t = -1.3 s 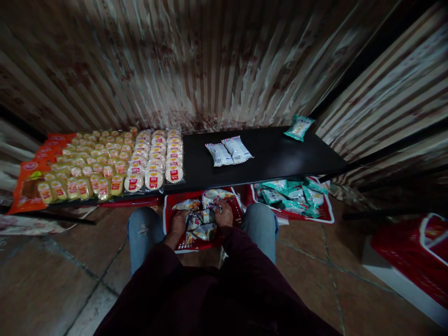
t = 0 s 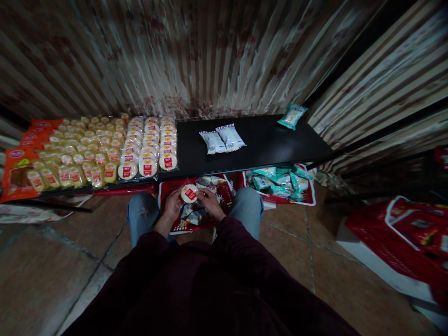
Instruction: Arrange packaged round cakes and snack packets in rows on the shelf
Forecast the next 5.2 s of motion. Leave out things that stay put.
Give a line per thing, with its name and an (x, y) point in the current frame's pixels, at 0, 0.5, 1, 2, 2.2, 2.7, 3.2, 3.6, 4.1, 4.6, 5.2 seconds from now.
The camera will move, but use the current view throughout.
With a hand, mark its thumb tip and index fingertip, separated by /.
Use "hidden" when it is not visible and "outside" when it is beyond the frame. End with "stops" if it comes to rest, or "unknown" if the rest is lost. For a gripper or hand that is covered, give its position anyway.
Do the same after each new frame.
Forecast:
wrapped round white cake with red label: (189, 193) (190, 191) (188, 194) (192, 192) (192, 190) (184, 183) (175, 173) (172, 167) stops
left hand: (181, 190)/(181, 190) (185, 193)/(183, 189) (176, 187)/(185, 187) (188, 195)/(187, 187) (187, 195)/(184, 187) (178, 191)/(174, 183) (169, 182)/(165, 175) (166, 178)/(162, 169) (163, 180)/(165, 170) (169, 182)/(170, 170) (169, 181)/(170, 168)
right hand: (196, 192)/(196, 192) (197, 193)/(198, 190) (194, 203)/(189, 196) (194, 199)/(192, 192) (197, 193)/(193, 188) (190, 186)/(191, 178) (179, 178)/(181, 169) (176, 172)/(178, 163) stops

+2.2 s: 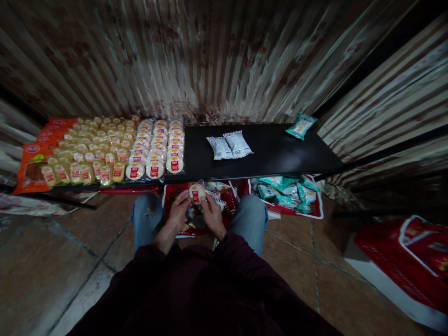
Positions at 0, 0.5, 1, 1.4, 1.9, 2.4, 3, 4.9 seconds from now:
wrapped round white cake with red label: (197, 194) (189, 188) (180, 177) (178, 170) stops
left hand: (192, 199)/(189, 191) (183, 195)/(180, 186) (175, 185)/(171, 178) (172, 182)/(169, 172) (169, 183)/(172, 173) (174, 185)/(176, 173) (174, 185)/(176, 171) (186, 216)/(185, 212)
right hand: (202, 198)/(198, 193) (195, 191)/(197, 183) (184, 182)/(187, 173) (182, 175)/(185, 167) (181, 174)/(182, 167) (181, 175)/(184, 166) (181, 174)/(183, 165) (208, 202)/(204, 199)

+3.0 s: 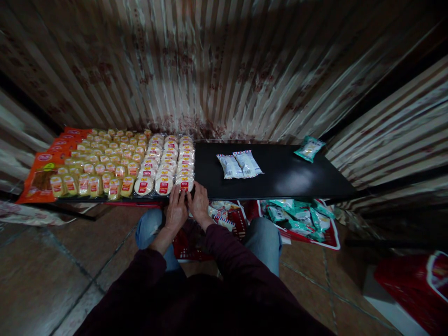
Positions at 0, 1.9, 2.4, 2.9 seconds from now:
left hand: (183, 203)/(186, 189) (191, 237)/(190, 232) unknown
right hand: (190, 192)/(193, 182) (216, 224)/(212, 220) (179, 239)/(173, 235) (202, 227)/(203, 221)

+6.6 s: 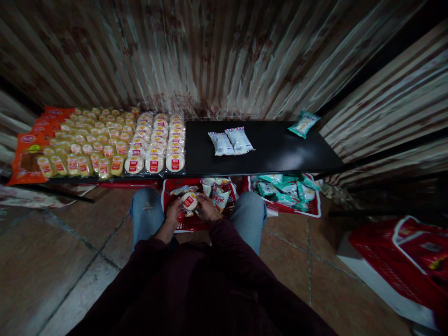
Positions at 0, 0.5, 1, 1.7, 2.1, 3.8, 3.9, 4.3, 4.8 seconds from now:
wrapped round white cake with red label: (189, 201) (191, 195) (196, 196) (192, 198) (194, 197) (178, 186) (175, 184) (162, 179) (132, 172)
left hand: (181, 198)/(182, 199) (185, 200)/(183, 197) (194, 198)/(189, 194) (190, 201)/(190, 200) (189, 201)/(191, 199) unknown
right hand: (196, 197)/(196, 195) (198, 197)/(198, 192) (201, 196)/(200, 193) (199, 200)/(195, 199) (196, 202)/(195, 199) (186, 189)/(188, 180) (184, 188)/(187, 178) (171, 184)/(173, 174) (146, 179)/(142, 166)

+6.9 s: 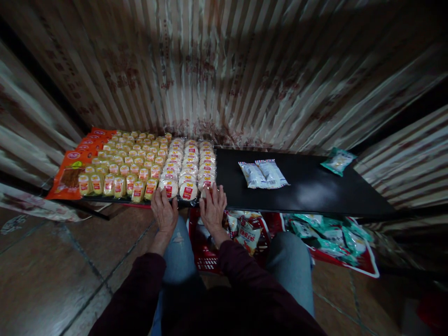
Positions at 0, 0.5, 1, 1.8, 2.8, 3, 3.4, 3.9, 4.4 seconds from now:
left hand: (175, 198)/(165, 189) (176, 197)/(167, 186) (179, 194)/(170, 185) (175, 195)/(170, 183) (177, 193)/(169, 182) (177, 192)/(168, 181) (177, 194)/(169, 182) (180, 196)/(171, 183) (183, 197)/(172, 183)
right hand: (203, 200)/(205, 188) (194, 198)/(201, 184) (193, 196)/(202, 181) (194, 195)/(201, 181) (199, 198)/(206, 184) (199, 198)/(206, 184) (199, 199)/(206, 184) (207, 192)/(213, 180) (201, 187)/(205, 175)

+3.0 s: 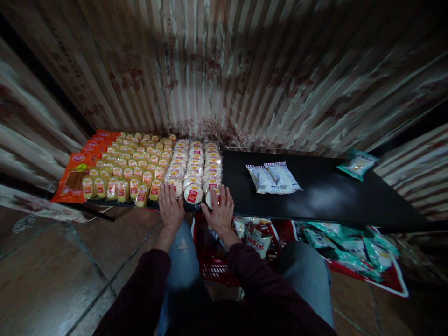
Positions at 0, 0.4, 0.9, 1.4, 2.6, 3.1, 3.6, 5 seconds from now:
left hand: (180, 197)/(172, 185) (181, 199)/(172, 186) (184, 201)/(175, 188) (187, 202)/(176, 187) (137, 201)/(135, 187) (141, 195)/(135, 183) (140, 192)/(138, 178) (161, 217)/(160, 204)
right hand: (204, 204)/(211, 189) (203, 204)/(212, 189) (212, 198)/(219, 184) (206, 192)/(210, 179) (137, 205)/(138, 189) (137, 200)/(142, 184) (137, 199)/(139, 182) (157, 226)/(157, 209)

